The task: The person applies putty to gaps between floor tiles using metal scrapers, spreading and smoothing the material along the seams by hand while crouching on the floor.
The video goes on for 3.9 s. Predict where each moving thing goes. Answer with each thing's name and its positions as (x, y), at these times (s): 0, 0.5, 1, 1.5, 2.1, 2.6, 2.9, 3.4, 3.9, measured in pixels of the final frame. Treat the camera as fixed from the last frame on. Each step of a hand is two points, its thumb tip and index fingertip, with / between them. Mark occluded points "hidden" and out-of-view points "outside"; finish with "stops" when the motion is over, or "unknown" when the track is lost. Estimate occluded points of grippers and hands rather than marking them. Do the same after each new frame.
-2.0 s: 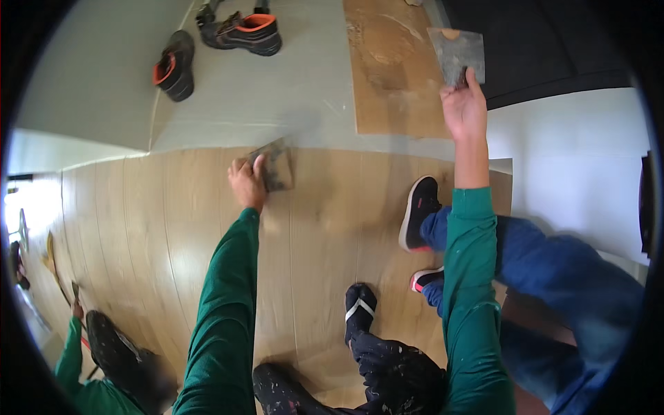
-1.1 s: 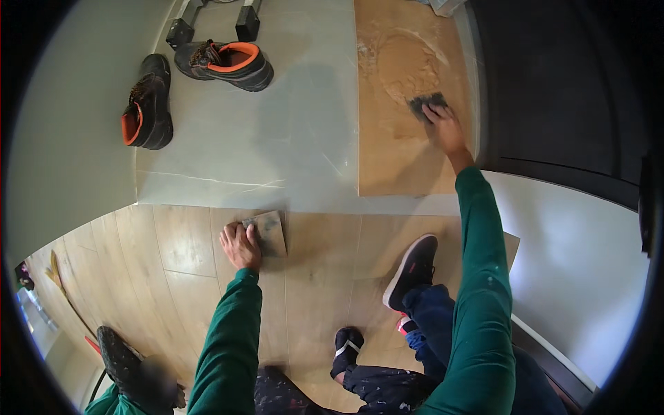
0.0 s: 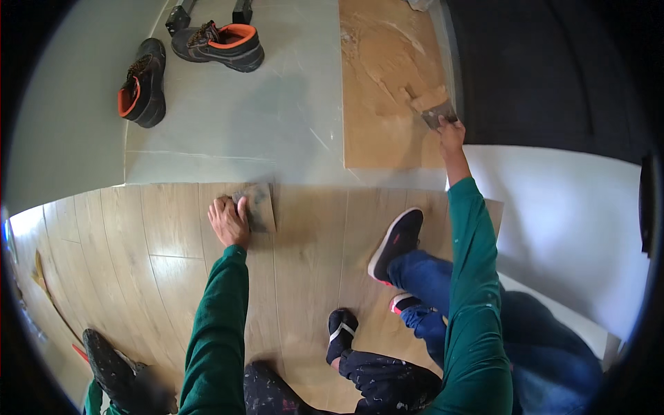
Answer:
wide metal scraper with putty: (254, 207) (265, 160) (342, 206) outside outside outside outside outside outside
square gray metal scraper: (435, 108) (453, 101) (404, 311) outside outside outside outside outside outside
left hand: (242, 196)/(232, 201) (239, 155)/(258, 154) (313, 169)/(362, 172) outside outside outside outside outside outside
right hand: (439, 115)/(442, 111) (449, 111)/(456, 108) (424, 320)/(431, 332) outside outside outside outside outside outside

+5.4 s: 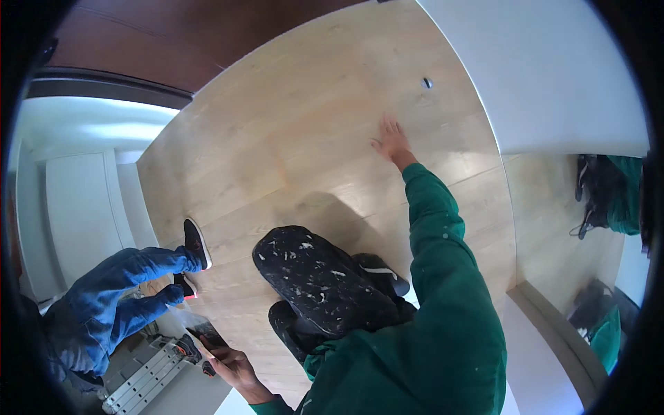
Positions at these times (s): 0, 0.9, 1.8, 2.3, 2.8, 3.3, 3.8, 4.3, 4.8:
wide metal scraper with putty: (205, 345) (193, 347) (197, 332) (230, 339) (229, 353) outside (203, 363) (281, 306) (288, 304)
square gray metal scraper: (206, 332) (187, 328) (189, 309) (212, 305) (190, 316) outside (190, 365) (317, 171) (317, 191)
left hand: (210, 357)/(200, 339) (203, 358)/(192, 341) (199, 339)/(192, 321) (206, 342)/(210, 323) (205, 364)/(206, 340) outside (197, 382)/(190, 359) (255, 307)/(266, 288) (262, 302)/(275, 285)
right hand: (373, 140)/(384, 118) (400, 224)/(393, 196) (397, 170)/(407, 139) (344, 239)/(341, 225) (206, 312)/(205, 312) outside (171, 358)/(167, 354) (330, 177)/(319, 170) (322, 196)/(311, 186)

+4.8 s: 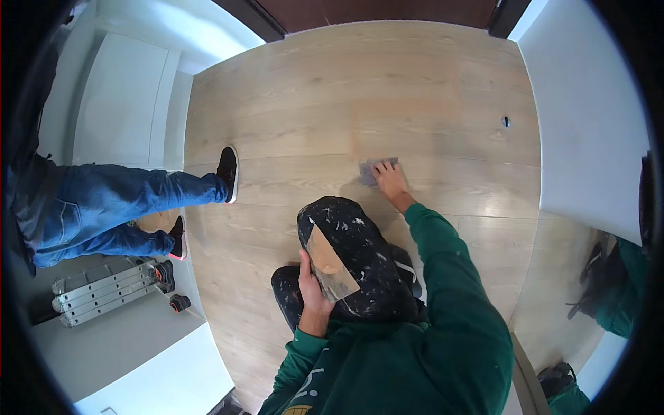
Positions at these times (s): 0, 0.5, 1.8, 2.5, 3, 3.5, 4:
wide metal scraper with putty: (329, 265) (331, 267) (327, 269) (320, 268) (315, 257) (250, 301) (207, 362)
square gray metal scraper: (378, 171) (402, 164) (427, 163) (352, 168) (353, 172) (288, 249) (249, 363)
left hand: (303, 253)/(323, 241) (303, 252)/(325, 239) (300, 250)/(324, 244) (294, 254)/(314, 245) (280, 244)/(307, 227) (197, 289)/(228, 263) (232, 378)/(204, 366)
right hand: (380, 178)/(374, 165) (405, 172)/(400, 158) (424, 173)/(429, 166) (348, 173)/(352, 166) (353, 187)/(343, 167) (318, 256)/(275, 261) (251, 360)/(232, 346)

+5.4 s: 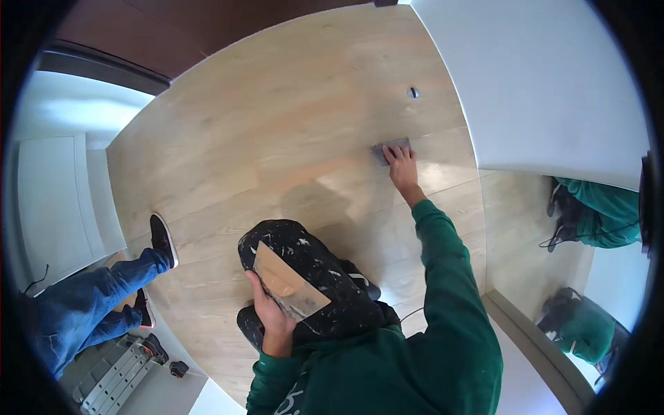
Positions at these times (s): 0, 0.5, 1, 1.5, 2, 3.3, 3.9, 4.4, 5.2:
wide metal scraper with putty: (287, 283) (286, 282) (280, 271) (251, 308) outside (272, 289) (269, 288) (272, 286) (267, 293)
square gray metal scraper: (391, 151) (418, 157) (417, 160) (275, 252) outside (442, 143) (390, 147) (320, 174) (435, 131)
left hand: (247, 275)/(270, 254) (248, 272)/(269, 253) (240, 263)/(264, 242) (187, 299)/(221, 270) outside (238, 280)/(257, 263) stops
right hand: (390, 166)/(383, 153) (420, 164)/(414, 151) (425, 172)/(415, 157) (301, 269)/(263, 279) outside (442, 140)/(442, 139) (387, 156)/(389, 152) (317, 180)/(320, 173) (439, 138)/(439, 137)

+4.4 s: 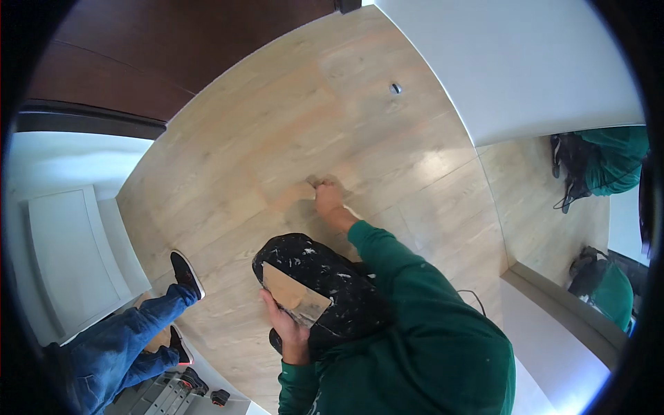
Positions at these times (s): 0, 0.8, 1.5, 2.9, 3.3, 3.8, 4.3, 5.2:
wide metal scraper with putty: (294, 296) (290, 303) (292, 299) (278, 308) (245, 373) (213, 394) outside outside
square gray metal scraper: (320, 185) (418, 117) (375, 142) (252, 234) (259, 355) (267, 375) (282, 389) (247, 414)
left hand: (260, 293)/(276, 274) (258, 297)/(274, 277) (259, 294)/(276, 274) (245, 313)/(258, 289) (204, 373)/(215, 348) outside/(189, 395) outside outside/(216, 410)
right hand: (318, 191)/(319, 184) (423, 123)/(422, 121) (381, 151)/(382, 147) (261, 250)/(250, 241) (278, 355)/(255, 376) (263, 368)/(248, 356) (300, 399)/(278, 374) outside

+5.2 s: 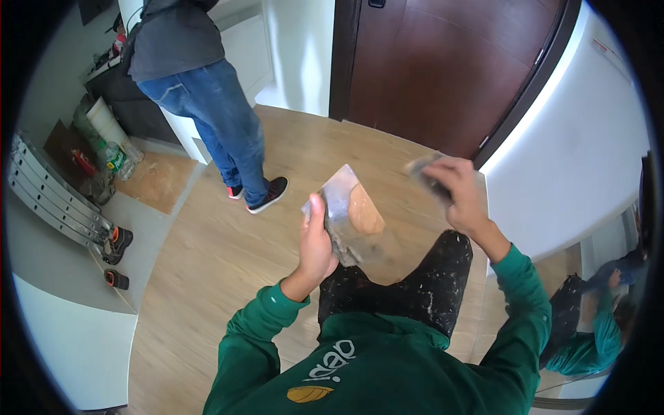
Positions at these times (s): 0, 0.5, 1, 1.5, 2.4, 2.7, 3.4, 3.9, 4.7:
wide metal scraper with putty: (347, 216) (354, 230) (375, 232) (431, 259) (437, 262) (438, 262) (435, 265) (457, 239) (435, 174)
square gray metal scraper: (431, 178) (425, 214) (478, 209) (479, 256) (466, 260) (469, 263) (473, 263) (489, 237) (478, 190)
left hand: (311, 199)/(341, 190) (341, 277)/(350, 240) (360, 222)/(367, 215) (424, 235)/(434, 242) (429, 237)/(437, 248) (430, 236)/(438, 248) (426, 238)/(433, 250) (449, 213)/(458, 225) (438, 188)/(435, 164)
right hand: (439, 192)/(433, 171) (443, 195)/(419, 202) (493, 208)/(481, 203) (481, 264)/(484, 251) (468, 267)/(470, 255) (470, 270)/(473, 258) (474, 271)/(477, 259) (486, 244)/(491, 230) (493, 182)/(476, 180)

